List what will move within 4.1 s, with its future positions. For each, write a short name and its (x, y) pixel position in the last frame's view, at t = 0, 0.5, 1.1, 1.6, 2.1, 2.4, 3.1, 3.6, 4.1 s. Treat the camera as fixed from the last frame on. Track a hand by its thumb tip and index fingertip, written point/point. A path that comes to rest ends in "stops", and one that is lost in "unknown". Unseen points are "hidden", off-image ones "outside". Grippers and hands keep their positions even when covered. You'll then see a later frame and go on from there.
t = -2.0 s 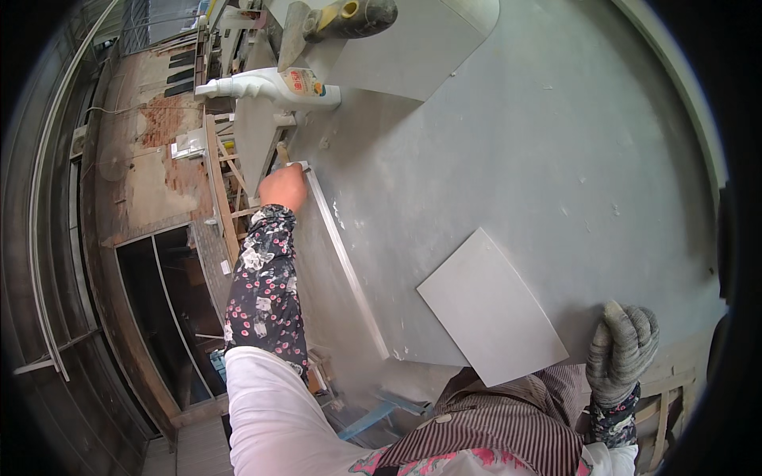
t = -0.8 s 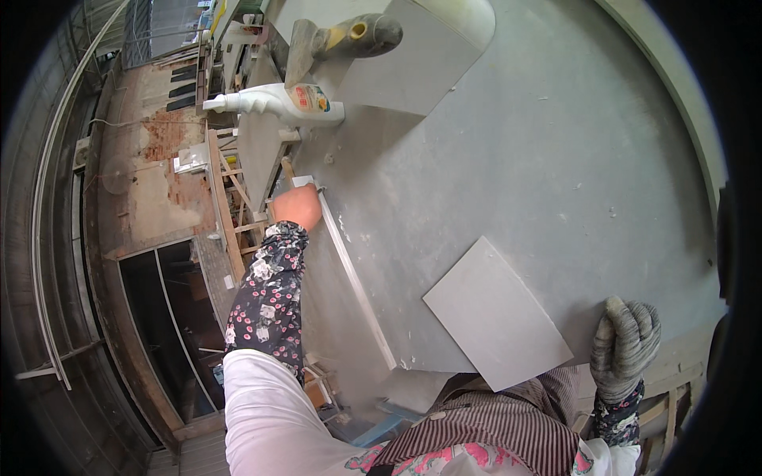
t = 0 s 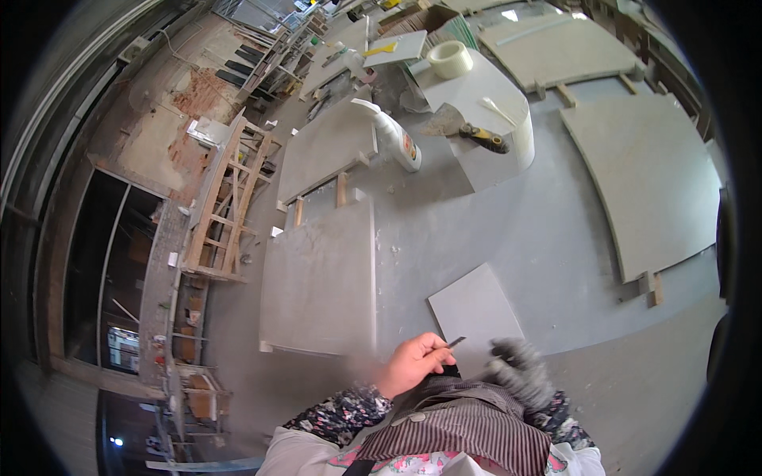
small thin metal scraper blade: (455, 343) (474, 368) (420, 348) (397, 211) (396, 145) (393, 145) (389, 142) (386, 144) (374, 162)
left hand: (445, 351)/(445, 354) (463, 377)/(462, 381) (421, 355)/(435, 341) (339, 313)/(342, 311) (344, 291)/(332, 269) stops
right hand: (492, 367)/(495, 347) (484, 351)/(484, 350) (423, 364)/(420, 359) (396, 225)/(400, 224) (393, 153)/(399, 149) (390, 152)/(395, 147) (386, 149)/(392, 147) (384, 149)/(389, 148) (374, 166)/(377, 161)

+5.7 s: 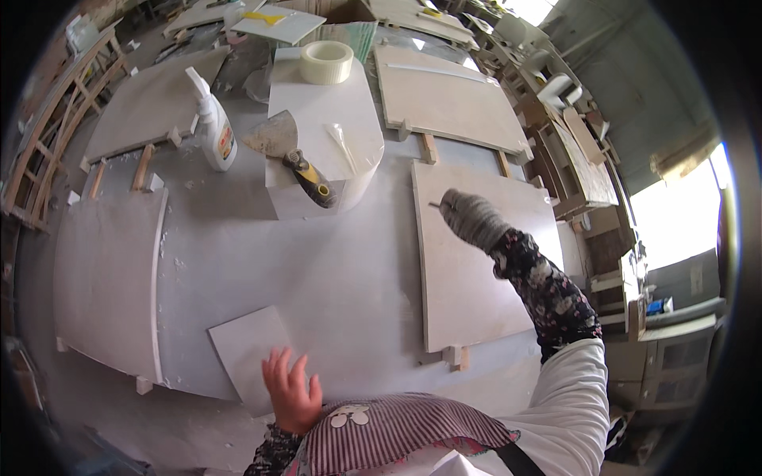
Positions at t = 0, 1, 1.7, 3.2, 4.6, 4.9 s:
small thin metal scraper blade: (436, 205) hidden hidden hidden (439, 290) (442, 299)
left hand: (311, 378)/(300, 361) (282, 379)/(271, 369) (284, 382)/(276, 371) (282, 382)/(275, 372) (290, 363)/(281, 351) (288, 362)/(280, 351)
right hand: (441, 208)/(448, 209) (428, 156)/(431, 149) (420, 155)/(420, 148) (441, 213)/(439, 209) (449, 293)/(448, 287) (452, 304)/(450, 296)

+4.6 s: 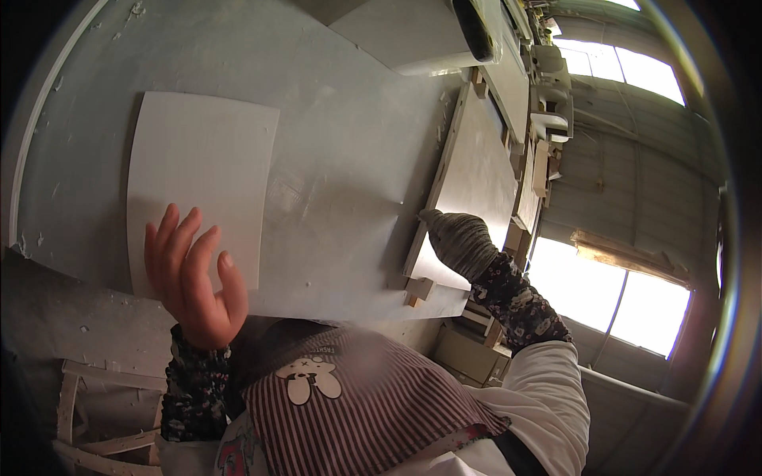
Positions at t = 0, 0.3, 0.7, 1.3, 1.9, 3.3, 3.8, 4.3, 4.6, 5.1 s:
small thin metal scraper blade: (420, 217) (416, 227) hidden hidden hidden (414, 257) (419, 258) (414, 247) (421, 244) (421, 239)
left hand: (217, 253)/(210, 228) (215, 251)/(209, 227) (220, 245)/(214, 220) (220, 238)/(215, 213) (219, 229)/(215, 206) (201, 213)/(201, 193) (258, 262)/(257, 250) (322, 228)/(304, 224) (326, 232)/(311, 226) (327, 229)/(310, 222)
right hand: (433, 226)/(430, 218) (428, 239)/(426, 229) (439, 223)/(437, 216) (433, 238)/(431, 231) (430, 229)/(425, 219) (424, 274)/(414, 257) (434, 264)/(437, 257) (425, 249)/(435, 239) (434, 245)/(440, 237) (430, 240)/(438, 232)

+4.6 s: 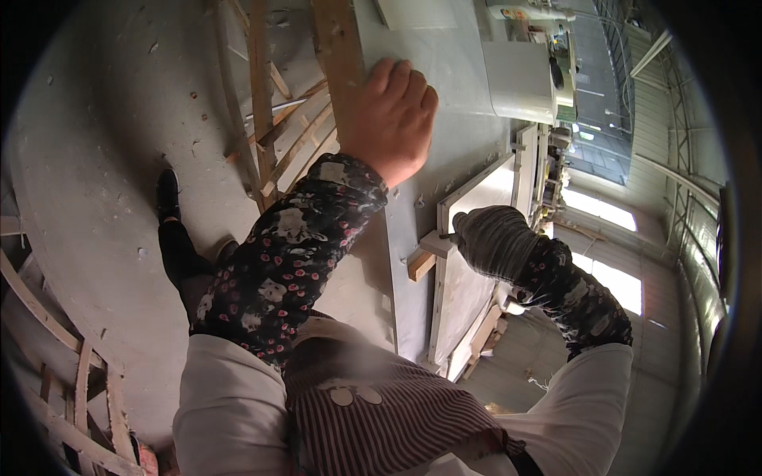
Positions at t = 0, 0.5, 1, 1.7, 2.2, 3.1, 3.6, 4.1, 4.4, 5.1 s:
small thin metal scraper blade: (448, 236) (448, 232) hidden hidden (449, 231) (443, 246) (439, 253) (444, 238) (437, 276) hidden
left hand: (423, 116)/(425, 95) (426, 115)/(424, 94) (428, 113)/(425, 92) (427, 113)/(426, 95) (427, 114)/(425, 93) (408, 101)/(409, 86) (409, 92)/(411, 76) stops
right hand: (464, 238)/(470, 234) (460, 233)/(468, 232) (465, 227)/(475, 222) (467, 222)/(479, 217) (459, 230)/(472, 227) (457, 264)/(458, 252) (456, 272)/(458, 264) (458, 262)/(461, 254) (450, 286)/(457, 278) (462, 265)/(465, 258)

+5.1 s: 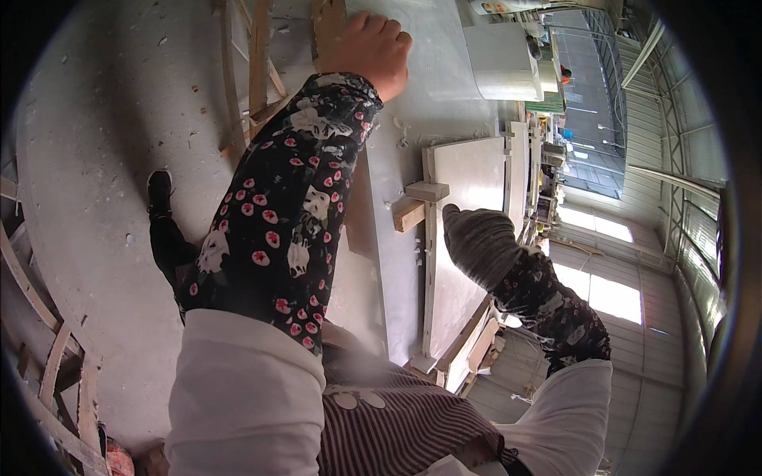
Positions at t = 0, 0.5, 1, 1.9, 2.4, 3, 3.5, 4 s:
small thin metal scraper blade: hidden hidden (432, 252) (431, 262) (426, 290) (428, 283) (428, 278) (423, 297)
left hand: (396, 55)/(397, 43) (398, 57)/(398, 44) (398, 55)/(400, 40) (402, 53)/(398, 43) (400, 53)/(397, 42) (395, 52)/(393, 40) (390, 63)/(395, 42) (419, 268)/(442, 245)
right hand: (455, 234)/(458, 226) (460, 254)/(462, 247) (453, 259)/(456, 254) (447, 284)/(449, 278) (437, 297)/(445, 291) (435, 303)/(442, 297) (437, 296)/(442, 293) (437, 310)/(440, 305)

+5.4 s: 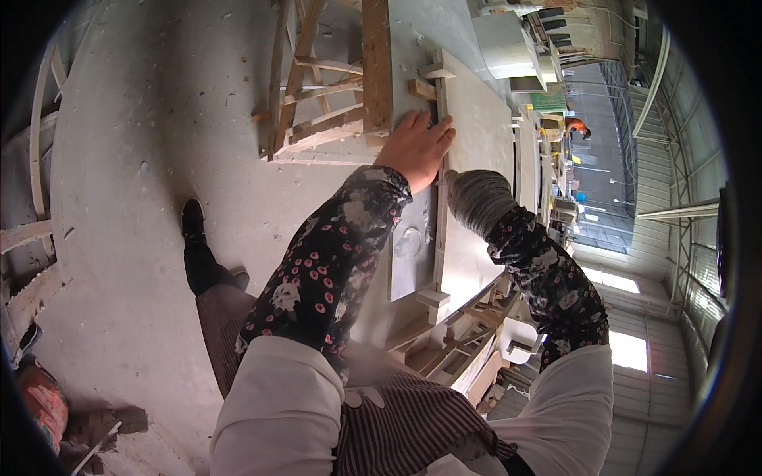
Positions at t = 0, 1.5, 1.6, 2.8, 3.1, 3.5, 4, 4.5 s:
small thin metal scraper blade: hidden (436, 264) (436, 266) (434, 279) (437, 268) (440, 312) (436, 310) (432, 309)
left hand: (435, 150)/(450, 129) (424, 145)/(450, 123) (424, 145)/(450, 123) (428, 145)/(450, 124) (425, 145)/(450, 124) (419, 140)/(450, 121) (420, 133)/(450, 116) (430, 133)/(448, 116)
right hand: (455, 195)/(456, 190) (451, 274)/(452, 267) (451, 277)/(452, 270) (452, 291)/(451, 286) (456, 282)/(456, 277) (449, 323)/(456, 322) (445, 314)/(448, 304) (444, 327)/(447, 317)

